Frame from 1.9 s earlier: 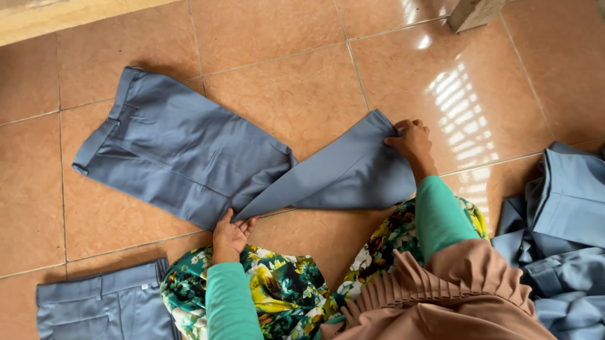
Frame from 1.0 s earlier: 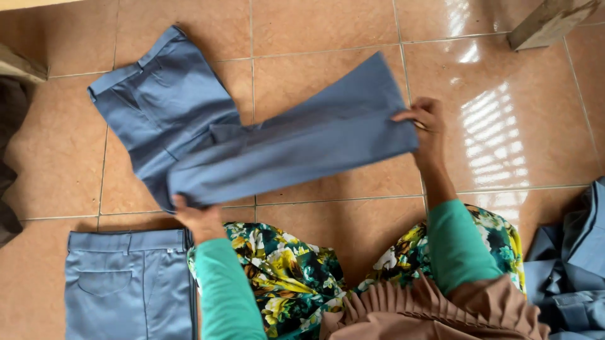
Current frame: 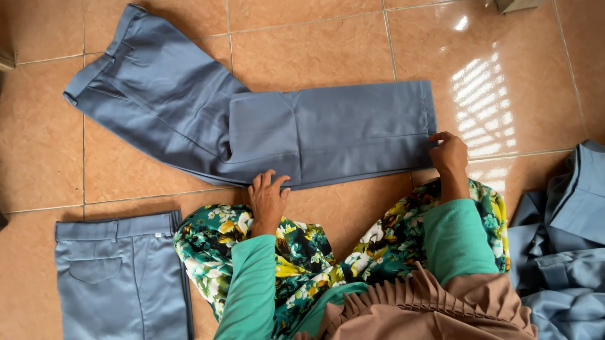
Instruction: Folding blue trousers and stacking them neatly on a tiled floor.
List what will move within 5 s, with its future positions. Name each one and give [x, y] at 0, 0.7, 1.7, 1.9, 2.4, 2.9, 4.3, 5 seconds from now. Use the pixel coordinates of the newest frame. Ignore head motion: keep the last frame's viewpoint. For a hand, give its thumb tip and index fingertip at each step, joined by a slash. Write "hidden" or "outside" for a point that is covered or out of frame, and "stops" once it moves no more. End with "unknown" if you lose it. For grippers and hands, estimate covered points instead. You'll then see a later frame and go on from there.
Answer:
blue trousers: [248, 127] [245, 127] [249, 132] [249, 132] [249, 132] [249, 132] [308, 126] [279, 104]
left hand: [287, 190]/[287, 180] [285, 194]/[283, 193] [356, 147]/[360, 127] [290, 116]/[283, 98] [355, 135]/[356, 115] [358, 145]/[353, 123] [345, 145]/[341, 137] [373, 196]/[372, 175]
right hand: [436, 152]/[430, 140] [440, 159]/[435, 141] [375, 135]/[381, 117] [375, 135]/[380, 116] [375, 136]/[380, 118] [375, 135]/[380, 116] [497, 113]/[491, 99] [393, 55]/[401, 49]

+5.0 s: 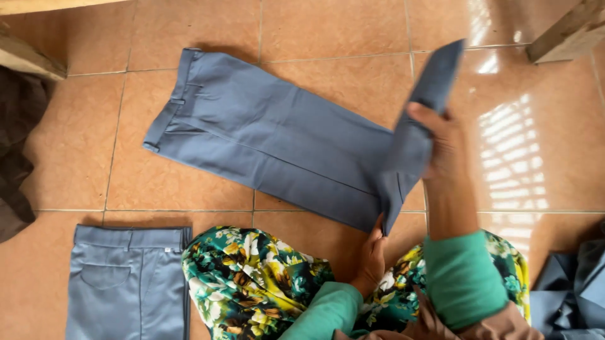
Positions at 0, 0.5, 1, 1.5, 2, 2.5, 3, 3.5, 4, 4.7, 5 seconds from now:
blue trousers: [298, 137] [284, 137] [294, 140] [290, 136] [290, 136] [289, 138] [314, 160] [350, 179] [341, 178] [330, 179] [330, 179]
left hand: [382, 235]/[384, 214] [383, 236]/[374, 229] [393, 232]/[393, 237] [337, 168]/[333, 148] [325, 166]/[318, 145] [318, 163]/[312, 146] [330, 197]/[320, 186] [392, 193]/[402, 201] [284, 190]/[278, 188] [307, 195]/[296, 177] [301, 195]/[289, 177]
right hand: [411, 107]/[420, 101] [377, 166]/[389, 150] [413, 184]/[451, 164] [375, 166]/[382, 147] [395, 152]/[409, 134] [406, 194]/[427, 181] [445, 185]/[448, 170] [406, 180]/[418, 159] [341, 197]/[343, 185] [319, 201]/[323, 181] [380, 179]/[396, 165]

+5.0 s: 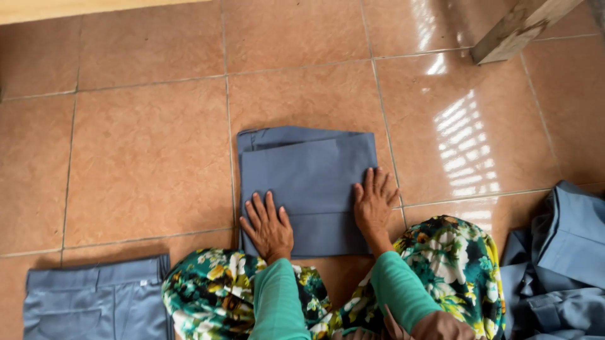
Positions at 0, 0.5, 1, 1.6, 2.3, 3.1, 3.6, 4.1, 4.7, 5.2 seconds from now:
blue trousers: [307, 192] [307, 192] [307, 192] [307, 192] [315, 192] [305, 194] [318, 185] stops
left hand: [282, 210]/[269, 193] [278, 210]/[270, 192] [278, 211]/[271, 193] [276, 212]/[266, 193] [274, 217]/[246, 209] [342, 208]/[342, 191] [290, 222]/[296, 225] [305, 233]/[299, 219] [358, 256]/[345, 219] [352, 226]/[342, 206]
right hand: [357, 186]/[370, 170] [339, 156]/[342, 140] [325, 179]/[329, 160] [345, 214]/[346, 192] [334, 269]/[349, 222] [341, 222]/[340, 219] [358, 222]/[360, 207] [375, 187]/[381, 179] [376, 142]/[383, 145] [335, 177]/[341, 155]

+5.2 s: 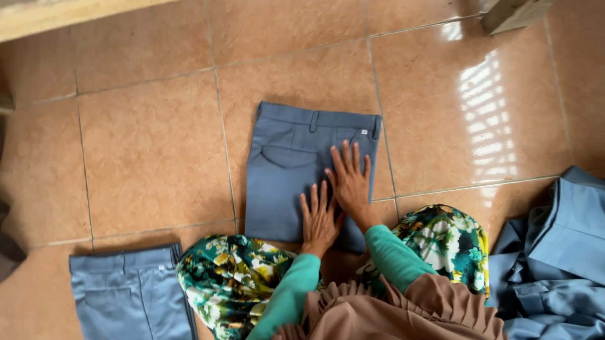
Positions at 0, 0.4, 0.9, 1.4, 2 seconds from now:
blue trousers: [310, 177] [310, 177] [313, 178] [301, 187] [183, 253]
left hand: [346, 214]/[337, 193] [287, 201]/[275, 184] [307, 245]/[288, 242] [301, 235]/[292, 233] [136, 308]/[136, 283]
right hand: [327, 168]/[332, 147] [339, 175]/[346, 153] [353, 219]/[380, 190] [347, 200]/[353, 195] [228, 180]/[230, 170]

